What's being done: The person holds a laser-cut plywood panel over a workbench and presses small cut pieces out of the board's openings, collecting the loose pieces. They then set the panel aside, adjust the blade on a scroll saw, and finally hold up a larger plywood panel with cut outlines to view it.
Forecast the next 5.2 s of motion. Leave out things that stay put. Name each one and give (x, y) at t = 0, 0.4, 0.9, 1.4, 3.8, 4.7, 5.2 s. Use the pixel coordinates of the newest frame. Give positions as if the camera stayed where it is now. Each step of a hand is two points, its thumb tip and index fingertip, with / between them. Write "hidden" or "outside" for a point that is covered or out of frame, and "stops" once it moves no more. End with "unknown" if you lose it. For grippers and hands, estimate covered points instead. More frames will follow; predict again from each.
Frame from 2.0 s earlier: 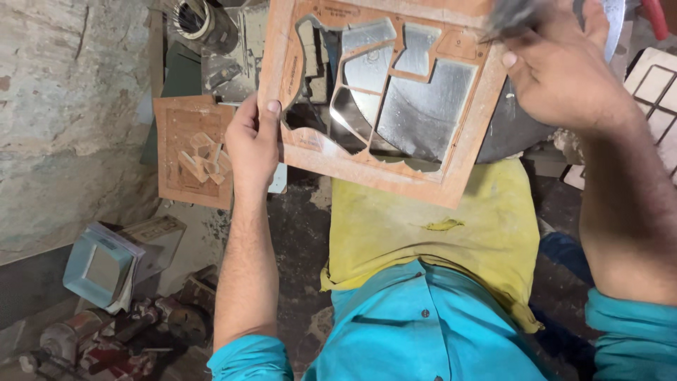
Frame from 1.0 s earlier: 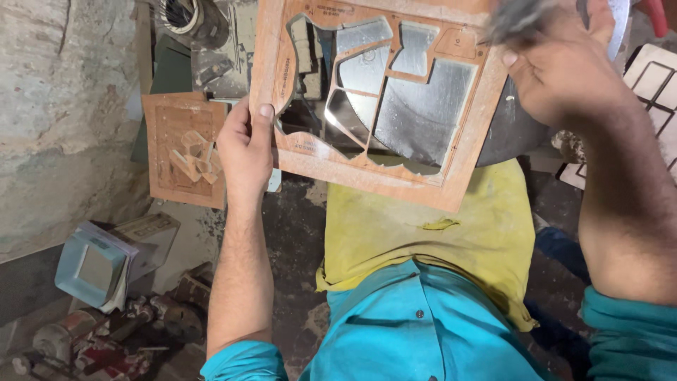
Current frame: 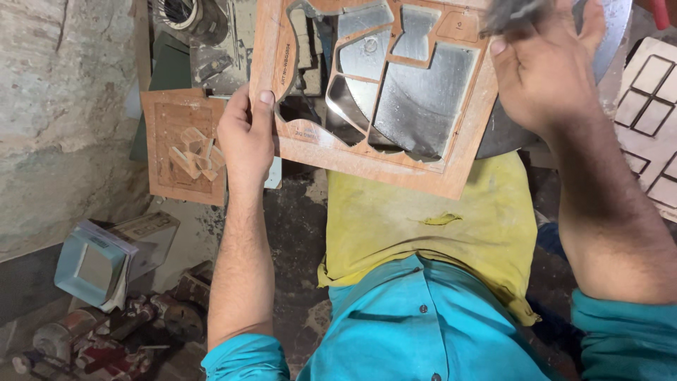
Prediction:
plywood panel with cut-out openings: (374, 76) (377, 75) (378, 69) (380, 77) (538, 51) (556, 40) (559, 34)
small plywood cut-out piece: (459, 25) (461, 25) (456, 11) (445, 3) outside outside outside
left hand: (265, 91)/(267, 86) (270, 96)/(267, 89) (378, 12)/outside unknown
right hand: (511, 51)/(504, 44) (513, 48)/(503, 37) (513, 34)/(500, 26) (506, 19)/(500, 21) outside (660, 88)/outside (668, 83)/outside

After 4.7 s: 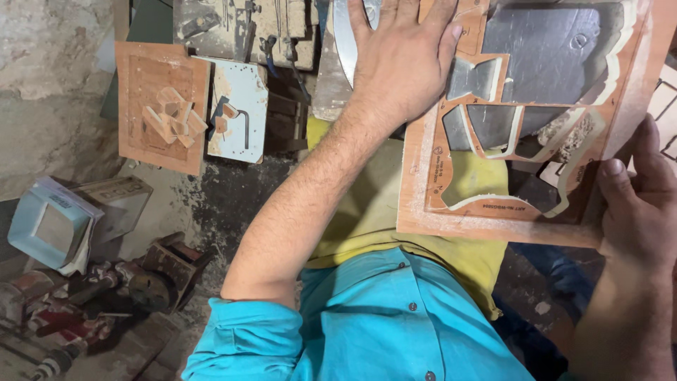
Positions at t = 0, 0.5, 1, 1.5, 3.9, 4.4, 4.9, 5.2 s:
plywood panel with cut-out openings: (531, 106) (534, 101) (540, 98) (540, 97) (577, 89) (579, 89) (573, 90) (570, 83)
small plywood cut-out piece: (471, 34) (474, 30) (479, 21) (477, 30) (518, 3) hidden hidden hidden
left hand: (450, 29)/outside (454, 22)/outside (459, 17)/outside (457, 23)/outside unknown
right hand: (605, 159)/(626, 110) (612, 154)/(636, 108) (616, 152)/(637, 106) (617, 149)/(635, 102) (655, 161)/outside (662, 156)/outside (665, 143)/outside outside

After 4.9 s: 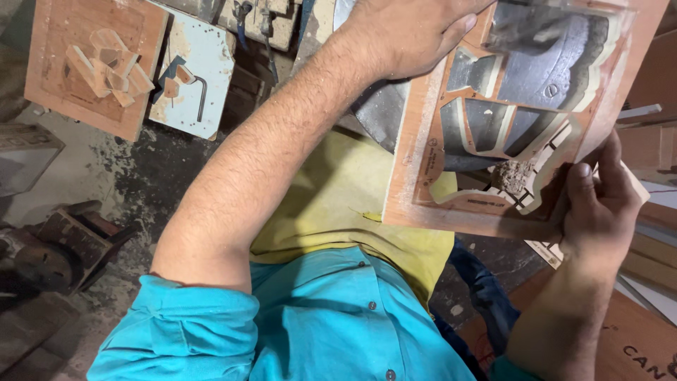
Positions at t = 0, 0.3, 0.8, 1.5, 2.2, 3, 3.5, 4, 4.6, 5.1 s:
plywood panel with cut-out openings: (518, 104) (517, 97) (526, 78) (526, 62) (514, 35) (497, 33) (491, 28) (481, 24) (460, 19) (424, 10)
small plywood cut-out piece: hidden hidden hidden (446, 59) (456, 62) (459, 57) (460, 48) (462, 38) (466, 39) (453, 52)
left hand: (469, 26)/outside (462, 29)/(481, 4) (441, 37)/outside (421, 69)/(444, 20) (423, 115)/(452, 48) (427, 113)/(453, 44) (430, 106)/(450, 38) (430, 99)/(448, 29) (418, 121)/(450, 37) (414, 123)/(438, 53)
right hand: (579, 162)/(596, 120) (594, 151)/(616, 124) (434, 179)/(459, 150) (502, 156)/(511, 133) (545, 131)/(575, 89) (548, 115)/(582, 58) (544, 96)/(571, 52) (478, 105)/(533, 60) (448, 88)/(516, 38) (466, 101)/(493, 63)

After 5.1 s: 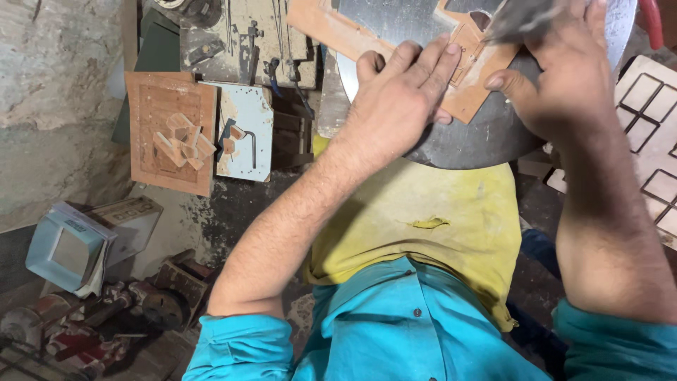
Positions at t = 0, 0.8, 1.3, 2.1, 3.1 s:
plywood panel with cut-out openings: (425, 13) outside outside outside outside
small plywood cut-out piece: (468, 42) (463, 15) (460, 13) (459, 2) outside
left hand: (444, 123)/(450, 49) (472, 103)/(451, 34) (473, 98)/(451, 30) (473, 83)/(450, 16) (457, 62)/outside
right hand: (496, 86)/(516, 39) (507, 46)/(510, 10) (511, 42)/(524, 15) outside (489, 57)/outside

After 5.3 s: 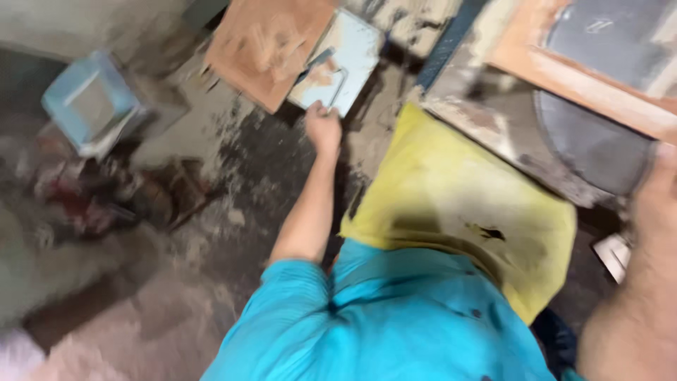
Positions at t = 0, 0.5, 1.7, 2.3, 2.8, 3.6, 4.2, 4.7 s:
plywood panel with cut-out openings: (613, 26) (633, 26) (626, 34) (614, 34) (602, 35) (597, 39) (600, 32) (601, 27)
small plywood cut-out piece: (317, 97) (347, 82) stops
left hand: (340, 99)/(320, 90) (619, 118)/(635, 60) (625, 109)/(640, 57) (630, 112)/(641, 57) (623, 121)/(633, 66) (625, 121)/(632, 63) (623, 119)/(631, 63) (625, 114)/(631, 58)
right hand: (651, 166)/(659, 151) outside (659, 116)/outside (666, 119)/outside (662, 126)/outside (675, 132)/outside (675, 126)/outside outside

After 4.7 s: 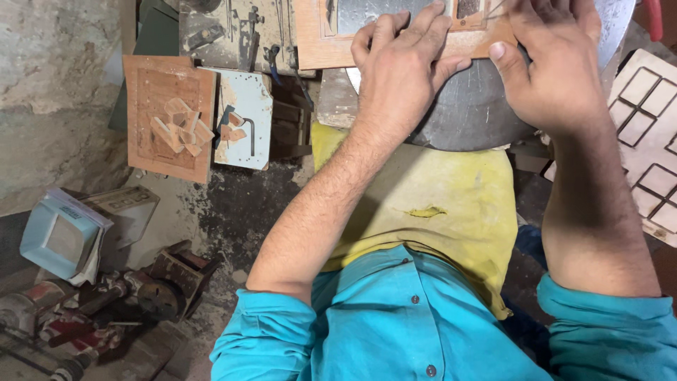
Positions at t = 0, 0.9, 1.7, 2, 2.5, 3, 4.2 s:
plywood panel with cut-out openings: (404, 5) (408, 2) (370, 61) (371, 89) (370, 94) (375, 90) (384, 11)
right hand: (507, 53)/(511, 11) (509, 39)/(506, 7) (525, 30)/(518, 19) (531, 30)/(519, 18) (532, 27)/(521, 11) (537, 19)/(530, 24) (508, 39)/(505, 10)

